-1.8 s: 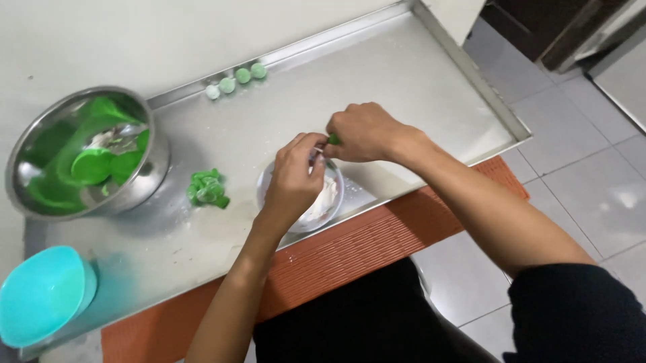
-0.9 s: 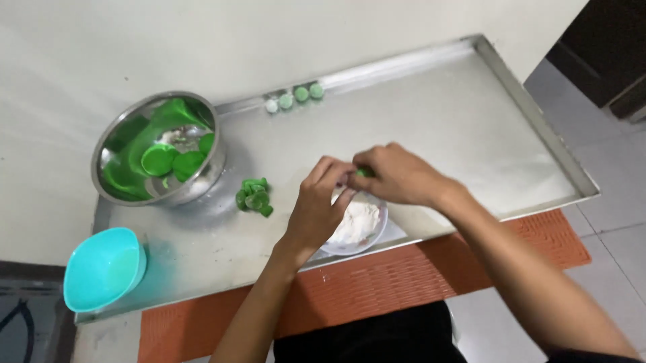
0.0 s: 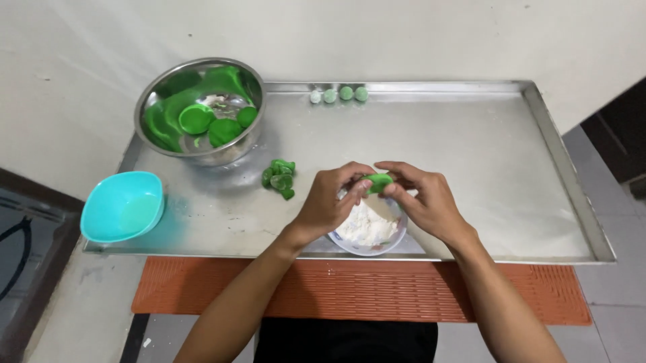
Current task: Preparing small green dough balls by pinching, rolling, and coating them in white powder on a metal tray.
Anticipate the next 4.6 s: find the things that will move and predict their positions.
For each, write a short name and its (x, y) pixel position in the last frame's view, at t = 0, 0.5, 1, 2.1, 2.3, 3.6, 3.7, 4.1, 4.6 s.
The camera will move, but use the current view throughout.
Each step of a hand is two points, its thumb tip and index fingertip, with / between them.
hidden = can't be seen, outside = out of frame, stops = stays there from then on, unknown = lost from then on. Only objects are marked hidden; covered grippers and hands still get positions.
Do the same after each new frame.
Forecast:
hand-sized piece of green dough: (378, 183) (376, 193) (367, 194) (367, 190) (371, 193) (373, 183) stops
left hand: (368, 181)/(375, 175) (369, 183)/(377, 183) (362, 179)/(371, 182) (364, 181)/(375, 182) (365, 179)/(372, 188) (369, 183)/(377, 167) (365, 178)/(374, 164) (370, 184)/(370, 158) (371, 184)/(371, 154)
right hand: (384, 182)/(377, 168) (367, 198)/(371, 198) (370, 192)/(367, 187) (374, 190)/(374, 183) (379, 185)/(375, 188) (377, 183)/(367, 177) (375, 185)/(371, 168) (379, 183)/(375, 183) (382, 183)/(378, 182)

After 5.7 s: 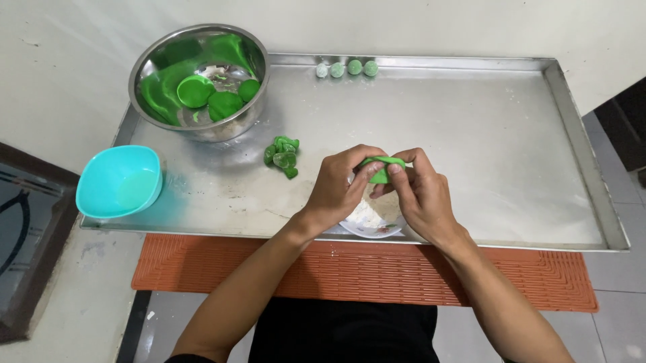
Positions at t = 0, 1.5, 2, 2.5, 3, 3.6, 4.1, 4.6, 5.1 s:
left hand: (377, 160)/(388, 155) (376, 162)/(385, 150) (378, 159)/(385, 155) (380, 164)/(384, 160) (381, 164)/(383, 153) (380, 165)/(389, 155) (389, 173)/(389, 152) (389, 163)/(399, 147) (372, 151)/(390, 152)
right hand: (391, 166)/(385, 165) (395, 166)/(396, 164) (395, 164)/(390, 161) (403, 162)/(402, 160) (403, 163)/(403, 160) (405, 164)/(397, 155) (407, 160)/(404, 155) (392, 166)/(392, 158) (390, 171)/(394, 169)

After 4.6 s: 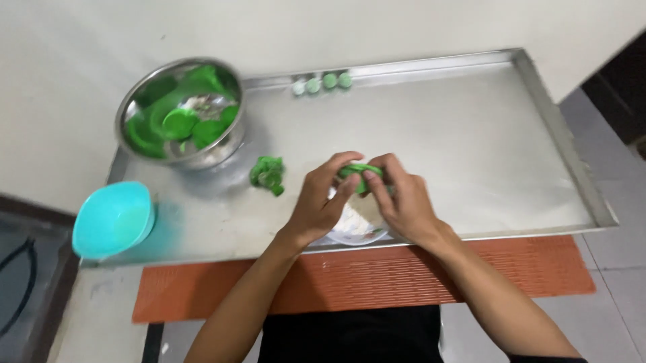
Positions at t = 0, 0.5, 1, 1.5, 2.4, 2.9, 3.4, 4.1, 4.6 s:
left hand: (357, 173)/(365, 157) (341, 163)/(360, 162) (357, 174)/(367, 171) (353, 173)/(362, 168) (347, 171)/(353, 166) (351, 175)/(360, 173) (349, 173)/(359, 171) (346, 168)/(359, 166) (347, 168)/(354, 165)
right hand: (363, 175)/(363, 168) (361, 180)/(366, 178) (355, 184)/(362, 178) (352, 183)/(355, 181) (369, 180)/(355, 170) (366, 178)/(363, 198) (378, 172)/(369, 163) (359, 180)/(368, 171) (358, 181)/(367, 160)

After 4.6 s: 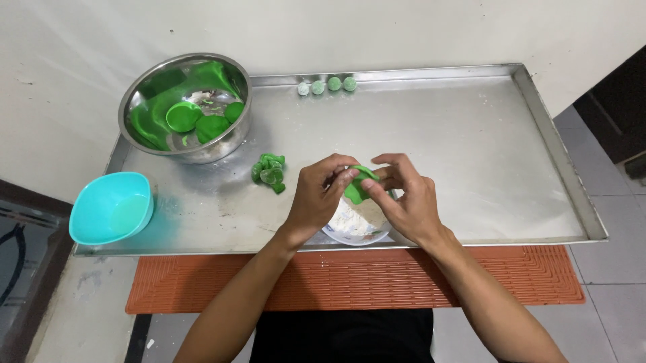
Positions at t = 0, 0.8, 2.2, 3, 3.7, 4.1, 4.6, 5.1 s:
left hand: (354, 168)/(362, 166) (363, 179)/(368, 171) (360, 176)/(365, 162) (361, 180)/(364, 175) (357, 177)/(365, 173) (356, 175)/(360, 162) (361, 175)/(362, 159) (357, 179)/(366, 173)
right hand: (365, 182)/(375, 161) (383, 172)/(379, 168) (372, 176)/(372, 173) (375, 175)/(368, 172) (365, 184)/(369, 169) (382, 173)/(378, 169) (374, 176)/(376, 170) (370, 177)/(368, 173)

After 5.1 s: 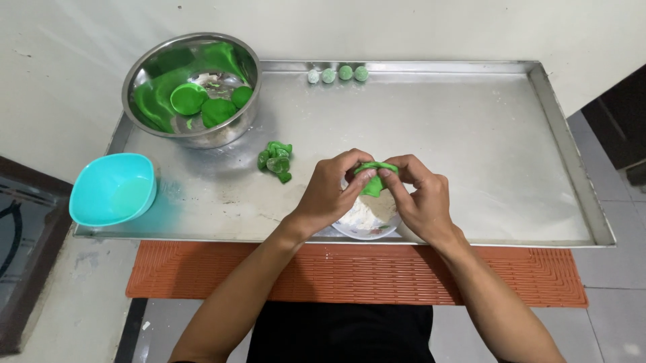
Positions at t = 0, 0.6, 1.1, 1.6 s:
left hand: (370, 172)/(378, 166) (370, 163)/(377, 155) (370, 164)/(376, 147) (379, 172)/(380, 170)

